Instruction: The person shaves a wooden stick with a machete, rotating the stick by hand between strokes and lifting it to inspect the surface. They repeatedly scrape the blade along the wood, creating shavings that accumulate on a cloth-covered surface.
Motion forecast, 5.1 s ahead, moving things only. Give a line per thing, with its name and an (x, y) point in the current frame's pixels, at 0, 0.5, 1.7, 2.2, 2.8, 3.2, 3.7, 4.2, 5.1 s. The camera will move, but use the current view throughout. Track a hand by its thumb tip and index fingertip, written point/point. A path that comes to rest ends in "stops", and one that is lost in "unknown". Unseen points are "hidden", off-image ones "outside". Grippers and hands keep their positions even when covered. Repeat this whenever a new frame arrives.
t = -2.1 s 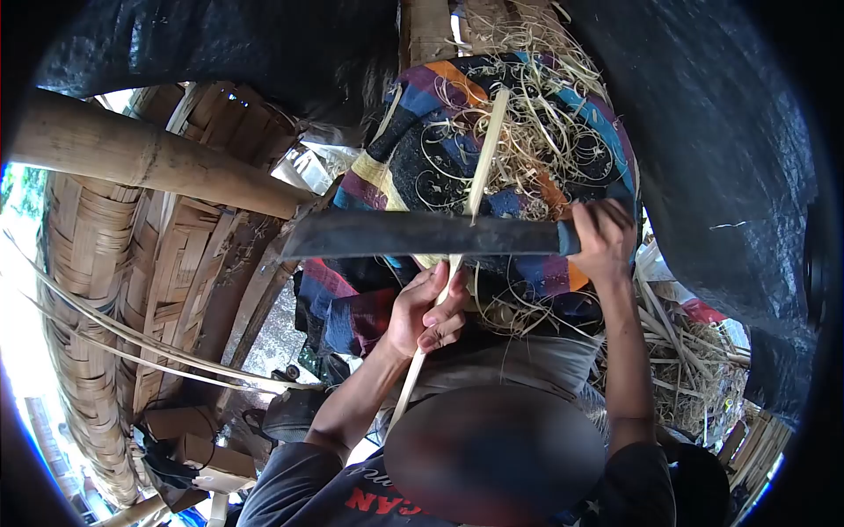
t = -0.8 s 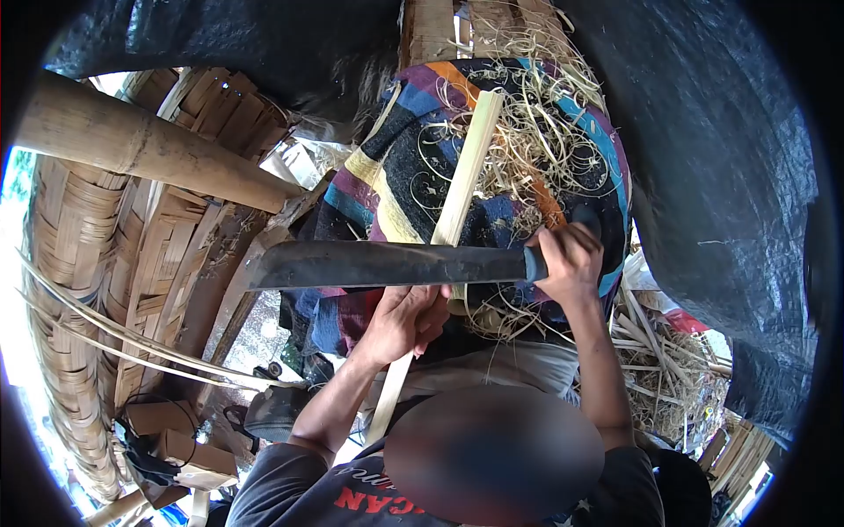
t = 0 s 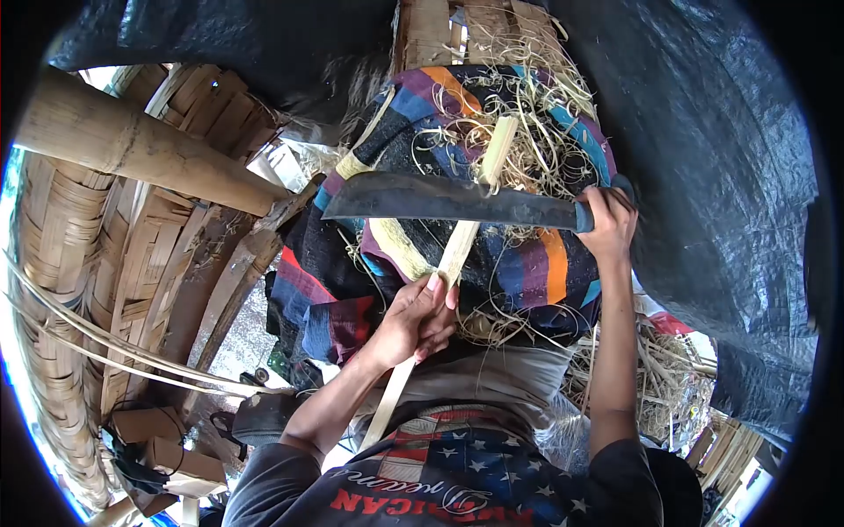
machete with dark handle: (475, 202) (450, 209) (435, 251) (628, 98) (586, 149) (552, 157) (485, 167) (545, 135) (556, 138)
flat pale bamboo stick: (450, 267) (432, 263) (436, 275) (427, 275) (416, 272) (418, 271) (427, 266) (435, 262) (448, 264)
left hand: (435, 276)/(451, 302) (415, 269)/(435, 297) (419, 280)/(438, 307) (417, 280)/(441, 299) (392, 262)/(367, 234) (407, 276)/(411, 283) (415, 282)/(425, 289) (413, 296)/(443, 311) (414, 305)/(447, 321)
right hand: (579, 199)/(589, 199) (554, 233)/(567, 226) (545, 247)/(557, 237) (629, 177)/(633, 186) (576, 264)/(582, 278) (563, 268)/(573, 277) (560, 264)/(571, 267) (556, 271)/(569, 279) (556, 257)/(573, 263)

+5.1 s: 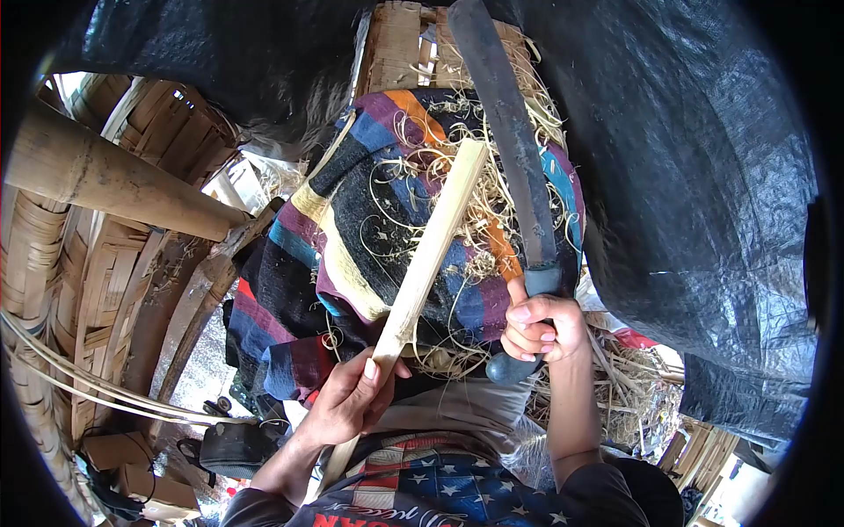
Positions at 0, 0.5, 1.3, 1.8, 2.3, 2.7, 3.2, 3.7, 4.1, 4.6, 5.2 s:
machete with dark handle: (525, 182) (462, 170) (551, 112) (451, 164) (507, 182) (503, 207) stops
flat pale bamboo stick: (406, 310) (403, 311) (395, 313) (405, 330) (380, 314) (374, 321) (375, 322) (372, 332) stops
left hand: (371, 361)/(406, 371) (373, 357)/(401, 366) (370, 356)/(395, 371) (387, 388)/(403, 397) (367, 331)/(388, 348) (349, 320)/(387, 334) (339, 333)/(365, 326) (280, 378)/(280, 383) (317, 437)/(304, 437) outside/(325, 504) outside
right hand: (519, 310)/(537, 314) (503, 301)/(512, 293) (584, 216)/(595, 211) (561, 216)/(570, 199) (556, 257)/(570, 247) (575, 277)/(585, 260) (677, 514)/(672, 515) (676, 516)/(662, 511) (654, 519)/(638, 506) (501, 335)/(521, 351) (517, 347)/(529, 361)

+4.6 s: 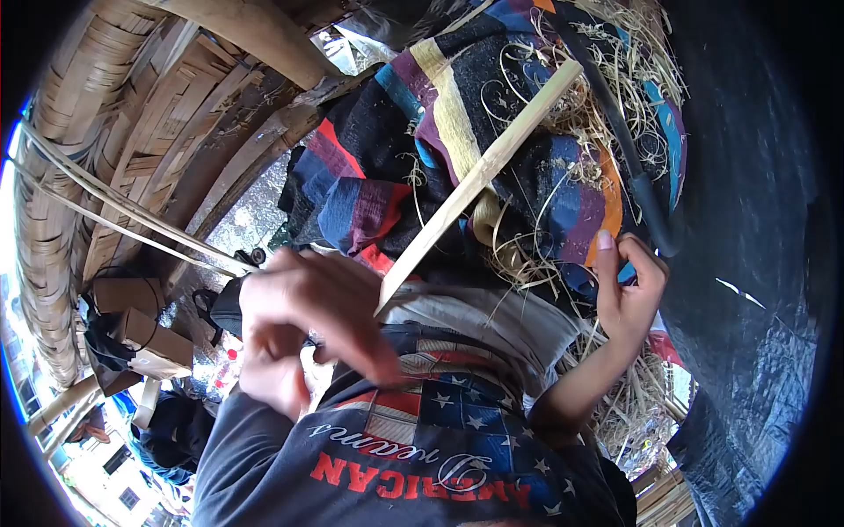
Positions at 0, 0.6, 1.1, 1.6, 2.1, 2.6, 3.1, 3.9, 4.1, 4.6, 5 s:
flat pale bamboo stick: (455, 204) (455, 204) (430, 235) (407, 249) (270, 198) (73, 278) hidden (304, 143) (483, 164) (472, 204) (517, 152)
left hand: (292, 403)/(370, 350) outside (413, 448)/(436, 412) (466, 397)/(462, 389) (446, 240)/(408, 132) (38, 335)/(32, 276) (73, 428)/(53, 411) (173, 319)/(228, 326) (367, 264)/(396, 296) (389, 244)/(433, 271) (541, 151)/(500, 139)
right hand: (606, 236)/(618, 264) (614, 259)/(618, 280) (446, 216)/(439, 198) (508, 121)/(541, 124) (513, 123)/(570, 149) (398, 351)/(428, 256) (548, 328)/(645, 241) (687, 210)/(699, 198) (658, 211)/(678, 199) (637, 195)/(658, 196) (642, 194)/(663, 189)

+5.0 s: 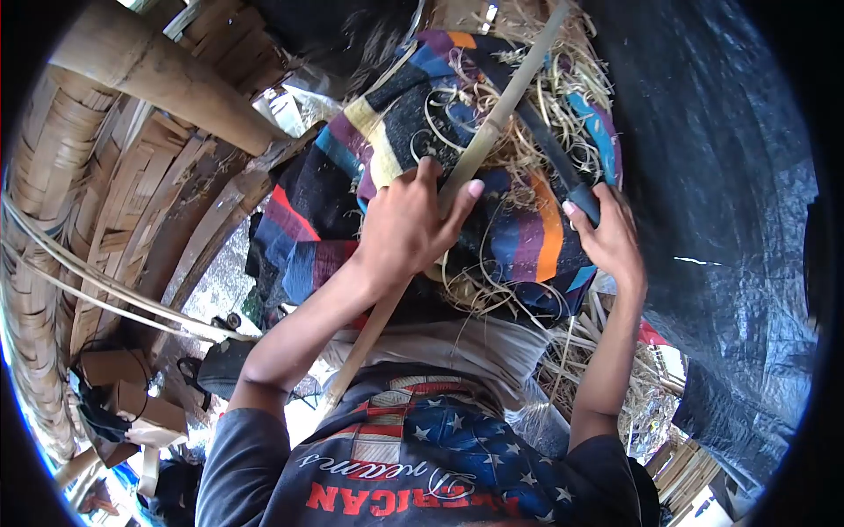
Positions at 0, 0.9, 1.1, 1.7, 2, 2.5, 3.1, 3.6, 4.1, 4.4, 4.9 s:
machete with dark handle: (546, 140) (606, 177) (619, 186) (569, 169) (535, 180) (459, 200) (410, 240) (398, 247) (395, 243) stops
flat pale bamboo stick: (450, 192) (476, 167) (494, 146) (526, 138) (525, 156) (533, 167) (508, 194) (499, 199) (509, 206) (508, 198) (499, 201)
left hand: (465, 191)/(429, 187) (430, 249)/(432, 241) (439, 250)/(452, 244) (442, 265)/(453, 290) (448, 264)/(465, 276) (461, 258)/(476, 266) (460, 274)/(471, 281) (455, 281)/(462, 282) (464, 285)/(472, 285) (463, 280)/(471, 267) (465, 270)/(473, 262)
right hand: (573, 203)/(595, 193) (587, 283)/(591, 287) (587, 290)/(589, 296) (565, 298)/(566, 303) (548, 300)/(554, 306) (529, 303)/(540, 302) (525, 282)/(541, 286) (518, 274)/(528, 274) (515, 278)/(524, 274) (513, 281)/(526, 276) (509, 263)/(531, 254)

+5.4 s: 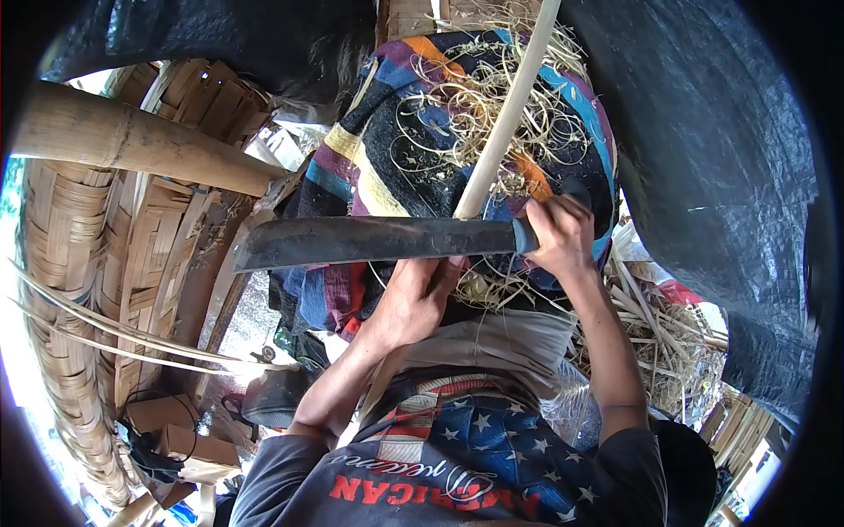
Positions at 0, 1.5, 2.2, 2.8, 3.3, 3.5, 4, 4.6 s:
machete with dark handle: (415, 237) (415, 227) (420, 197) (389, 238) (389, 238) (392, 243) (609, 92) (389, 238)
flat pale bamboo stick: (475, 192) (467, 198) (451, 175) (454, 196) (449, 200) (454, 202) (438, 201) (446, 198)
left hand: (457, 254)/(457, 260) (454, 253)/(460, 249) (432, 239)/(447, 256) (438, 249)/(456, 261) (438, 254)/(453, 262) (443, 257)/(454, 264) (419, 274)/(430, 288) (437, 257)/(448, 260)
right hand: (516, 218)/(537, 214) (512, 213)/(526, 197) (522, 239)/(533, 214) (503, 262)/(504, 225) (490, 263)/(497, 229) (491, 243)/(502, 217) (616, 149)/(623, 148) (492, 262)/(500, 236)

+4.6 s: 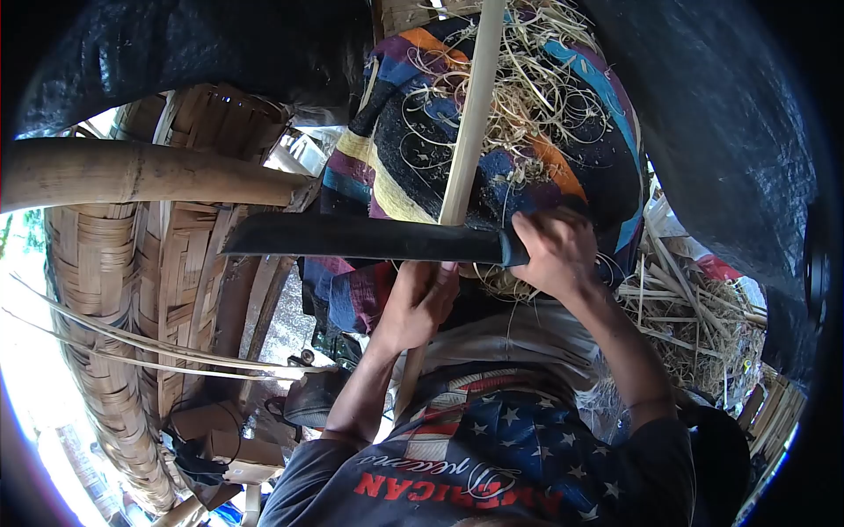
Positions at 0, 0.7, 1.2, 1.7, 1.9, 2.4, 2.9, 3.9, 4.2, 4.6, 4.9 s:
machete with dark handle: (406, 240) (569, 55) (406, 240) (414, 258) (425, 237) (448, 134) (410, 243) (410, 236) (412, 242) (650, 56) (432, 194)
flat pale bamboo stick: (458, 195) (451, 199) (445, 196) (456, 205) (455, 200) (460, 194) (456, 201) (453, 193) (457, 194) (435, 187) (465, 182)
left hand: (453, 257)/(466, 259) (436, 273)/(450, 283) (429, 257)/(454, 269) (440, 266)/(463, 277) (439, 262)/(461, 275) (437, 258)/(464, 271) (445, 260)/(467, 266) (434, 249)/(461, 266) (437, 250)/(462, 269) (414, 265)/(440, 280) (435, 256)/(463, 274)
right hand: (515, 255)/(519, 228) (607, 132)/(620, 127) (523, 269)/(527, 236) (532, 219)/(531, 215) (553, 190)/(558, 185) (564, 213)/(579, 208) (519, 239)/(527, 216) (519, 254)/(527, 228) (521, 231)/(529, 209) (653, 138)/(662, 145) (551, 238)/(557, 216)

